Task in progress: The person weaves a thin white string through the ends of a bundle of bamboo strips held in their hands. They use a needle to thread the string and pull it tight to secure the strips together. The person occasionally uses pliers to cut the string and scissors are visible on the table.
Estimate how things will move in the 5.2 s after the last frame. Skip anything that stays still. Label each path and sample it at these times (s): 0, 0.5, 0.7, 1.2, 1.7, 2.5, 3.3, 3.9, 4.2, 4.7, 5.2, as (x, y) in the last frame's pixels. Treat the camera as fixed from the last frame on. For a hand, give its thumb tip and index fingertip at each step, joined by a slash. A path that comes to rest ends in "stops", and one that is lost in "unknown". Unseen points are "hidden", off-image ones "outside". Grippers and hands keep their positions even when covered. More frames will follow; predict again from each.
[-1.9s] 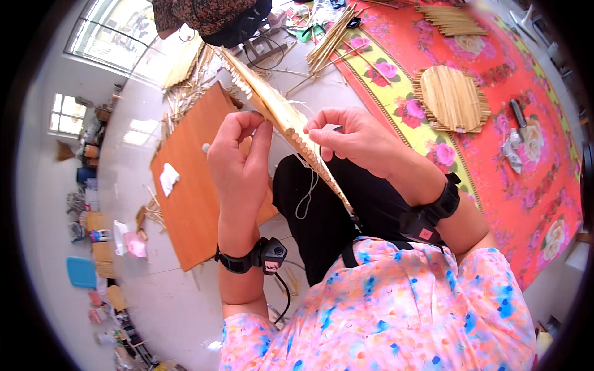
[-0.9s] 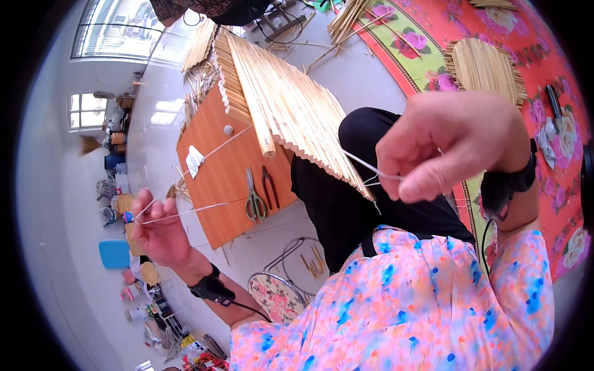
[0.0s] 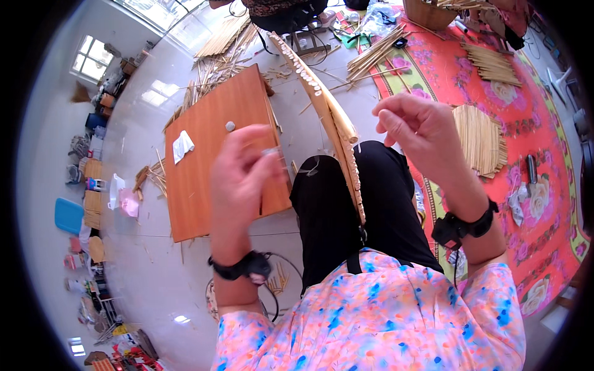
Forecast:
woven bamboo strip panel: (329, 116) (329, 116) (329, 116) (329, 116) (332, 96) (315, 106) (304, 111) (295, 117) (296, 116) (297, 117) (309, 103)
needle threaded with white string: (292, 169) (267, 150) (195, 177) (218, 174) (226, 170) (247, 160) (224, 170) (206, 185) (207, 181) (217, 171) (251, 150)
left hand: (268, 154)/(260, 134) (228, 141)/(230, 146) (157, 189)/(159, 192) (204, 163)/(200, 150) (298, 140)/(297, 136) (229, 136)/(236, 152) (210, 149)/(222, 160) (192, 165)/(203, 172) (191, 163)/(206, 171) (204, 153)/(215, 165) (238, 126)/(250, 135)
right hand: (381, 114)/(377, 114) (364, 141)/(359, 136) (363, 146)/(360, 140) (340, 155)/(351, 123) (325, 159)/(337, 124) (313, 159)/(316, 124) (304, 171)/(298, 133) (299, 165)/(301, 142) (295, 169)/(294, 144) (299, 177)/(295, 145) (304, 157)/(302, 120)

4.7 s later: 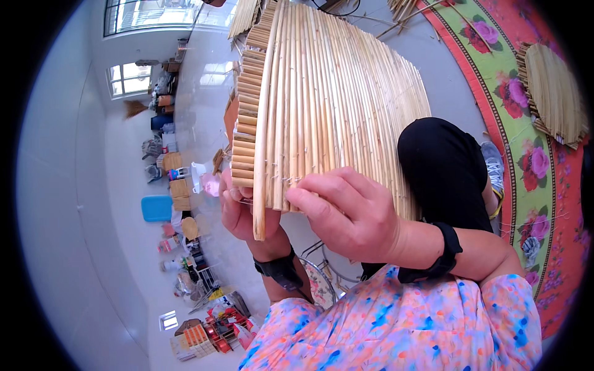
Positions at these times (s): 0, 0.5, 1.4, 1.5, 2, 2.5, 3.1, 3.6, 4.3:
woven bamboo strip panel: (325, 107) (328, 94) (360, 146) (336, 135) stops
needle threaded with white string: (243, 203) (265, 183) (301, 222) (273, 245) (229, 273) (248, 267) (232, 272) (241, 264) (248, 273)
left hand: (225, 192)/(241, 197) (242, 163)/(259, 167) (278, 214)/(284, 213) (249, 231)/(259, 229) (197, 260)/(206, 258) (176, 244)/(180, 238) (160, 273)/(175, 276) (161, 262)/(172, 263) (173, 287)/(189, 289)
right hand: (317, 214)/(297, 188) (320, 190)/(299, 154) (443, 208)/(445, 171) (474, 260)/(480, 252) (310, 256)/(281, 239) (335, 219)/(312, 207) (280, 265)/(259, 242) (294, 250)/(291, 247) (278, 226)/(267, 237)

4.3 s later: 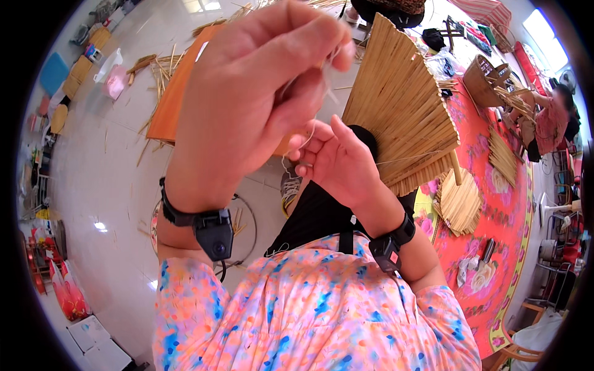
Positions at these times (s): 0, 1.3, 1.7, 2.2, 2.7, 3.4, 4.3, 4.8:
needle threaded with white string: (313, 125) (311, 104) (397, 146) (426, 151) (416, 149) (425, 148) stops
left hand: (317, 13)/(330, 49) (285, 60)/(297, 67) (387, 151)/(393, 150) (399, 148)/(409, 138) (411, 132)/(405, 138) (405, 148)/(415, 143) stops
right hand: (332, 116)/(296, 119) (360, 194)/(357, 171) (397, 149)/(404, 132) (434, 149)/(437, 137) (493, 171)/(489, 161) (434, 175)/(445, 162) stops

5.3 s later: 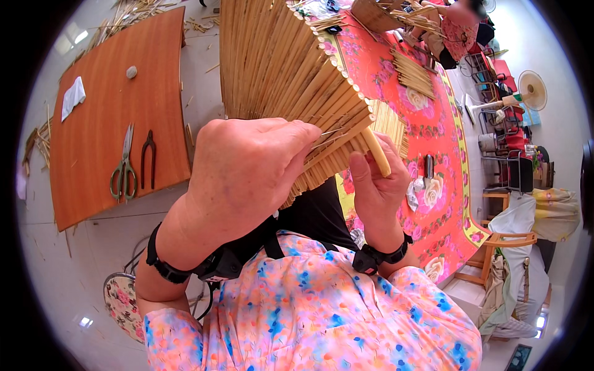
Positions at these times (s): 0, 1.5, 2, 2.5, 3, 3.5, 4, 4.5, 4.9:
woven bamboo strip panel: (290, 88) (271, 84) (262, 80) (276, 82) (312, 91) (287, 76) (273, 76) stops
needle threaded with white string: (329, 134) hidden hidden (279, 153) (309, 140) (307, 141) (309, 141) (314, 138) (315, 136)
left hand: (293, 144)/(306, 133) (236, 145)/(251, 132) (231, 148)/(245, 134) (255, 140)/(276, 128) (275, 145)/(295, 133) (258, 152)/(280, 142) (266, 155)/(280, 144) (270, 153)/(282, 142) (270, 151)/(280, 142)
right hand: (349, 153)/(357, 125) (330, 171)/(339, 145) (332, 168)/(338, 143) (326, 191)/(334, 126) (304, 155)/(338, 120) (312, 146)/(341, 121) (318, 150)/(344, 124) stops

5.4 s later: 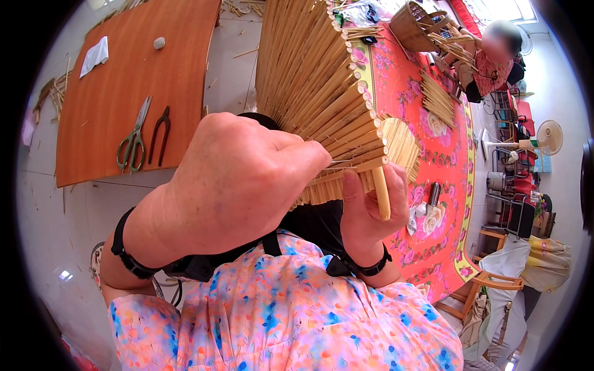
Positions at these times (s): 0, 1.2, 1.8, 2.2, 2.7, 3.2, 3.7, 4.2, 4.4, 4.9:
woven bamboo strip panel: (316, 93) (337, 102) (325, 81) (323, 79) (324, 75) (322, 76) (322, 80) (330, 87) (339, 94) (315, 100)
needle threaded with white string: (341, 162) (300, 165) (277, 175) hidden hidden hidden (291, 151) (292, 156) (290, 163) (290, 163)
left hand: (292, 169)/(307, 159) (298, 166)/(318, 158) (291, 164)/(313, 154) (264, 161)/(275, 156) (276, 155)/(288, 155) (289, 156)/(302, 155) (291, 162)/(299, 154) (294, 160)/(294, 151) (279, 136)/(277, 118) (170, 138)/(161, 130)
right hand: (339, 172)/(371, 152) (321, 178)/(361, 136) (311, 175)/(350, 136) (310, 179)/(351, 135) (313, 182)/(354, 134) (311, 183)/(351, 136) (305, 172)/(349, 134) (319, 165)/(359, 139) (335, 162)/(368, 142) (339, 166)/(369, 148)

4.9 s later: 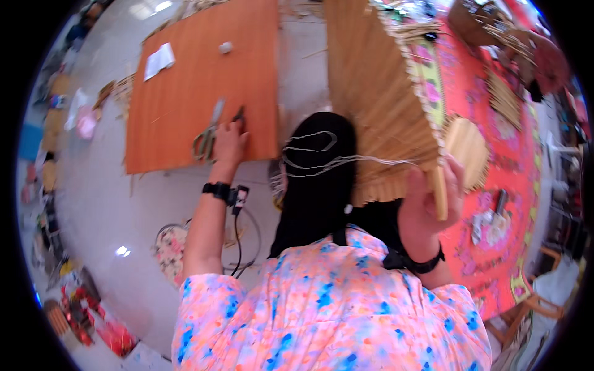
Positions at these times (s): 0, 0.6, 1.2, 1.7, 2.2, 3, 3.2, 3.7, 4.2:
woven bamboo strip panel: (381, 102) (390, 107) (398, 103) (398, 102) (393, 96) (394, 110) (384, 121) stops
needle threaded with white string: (357, 160) (357, 160) (369, 159) (369, 159) (363, 158) (284, 151) (341, 176) (364, 207) (313, 260)
dark red-handled pliers: (239, 121) (304, 115) (354, 145) (362, 149) (357, 150) (230, 163) (275, 193) (289, 201) (247, 120)
left hand: (246, 135)/(236, 127) (278, 120)/(292, 126) (320, 157)/(317, 142) (323, 158)/(324, 144) (316, 165)/(321, 149) (215, 190)/(203, 186) (256, 213)/(231, 213) (260, 209)/(240, 204) (253, 129)/(242, 124)
right hand: (405, 165)/(433, 148) (394, 163)/(423, 146) (390, 162)/(425, 142) (387, 163)/(425, 140) (384, 162)/(422, 140) (410, 158)/(437, 143) (418, 222)/(466, 181) (408, 237)/(412, 228) (398, 276)/(387, 278)

